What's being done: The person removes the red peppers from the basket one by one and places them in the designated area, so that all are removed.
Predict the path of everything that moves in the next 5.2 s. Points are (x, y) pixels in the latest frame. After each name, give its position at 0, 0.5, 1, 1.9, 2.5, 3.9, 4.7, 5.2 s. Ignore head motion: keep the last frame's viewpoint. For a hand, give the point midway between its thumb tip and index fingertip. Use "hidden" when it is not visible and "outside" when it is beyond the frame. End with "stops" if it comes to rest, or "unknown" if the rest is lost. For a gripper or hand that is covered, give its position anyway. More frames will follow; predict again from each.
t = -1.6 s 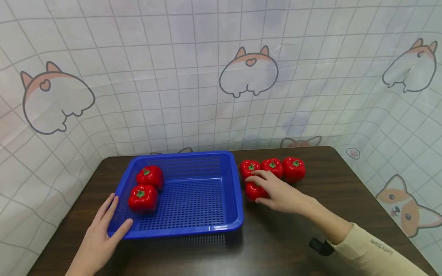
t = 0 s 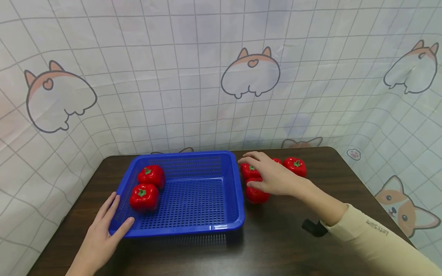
red bell pepper: (144, 198) (144, 198) (144, 198) (144, 198) (143, 199) (158, 201) (177, 198) (192, 189)
right hand: (243, 172) (211, 169) (185, 174) (155, 188) (144, 199) (157, 202) (174, 198) (190, 190)

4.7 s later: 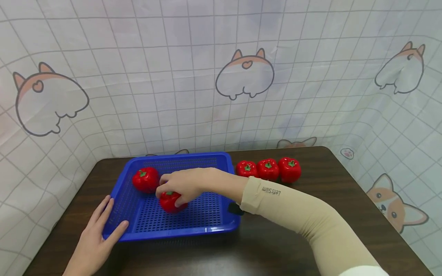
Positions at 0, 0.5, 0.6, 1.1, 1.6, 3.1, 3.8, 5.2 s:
red bell pepper: (172, 200) (187, 191) (191, 188) (212, 171) (239, 166) (281, 181) (277, 190) (275, 187)
right hand: (169, 200) (185, 192) (188, 190) (210, 176) (234, 169) (276, 183) (272, 191) (236, 173)

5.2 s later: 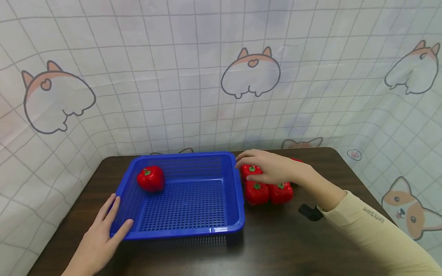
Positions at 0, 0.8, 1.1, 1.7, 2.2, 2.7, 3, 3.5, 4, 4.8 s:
red bell pepper: (151, 179) (151, 179) (151, 179) (151, 179) (150, 179) (154, 180) (156, 183) (168, 186) (186, 181) (208, 170)
right hand: (241, 173) (185, 165) (172, 170) (153, 176) (152, 180) (154, 180) (157, 183) (169, 185) (184, 181) (206, 173)

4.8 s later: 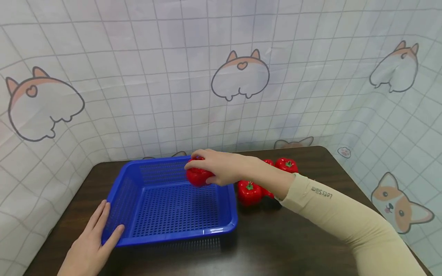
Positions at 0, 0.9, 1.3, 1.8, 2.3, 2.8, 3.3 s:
red bell pepper: (200, 172) (258, 156) (282, 161) (299, 172) (298, 182) (296, 186) (294, 187)
right hand: (198, 175) (254, 157) (278, 161) (294, 172) (293, 182) (291, 186) (289, 184)

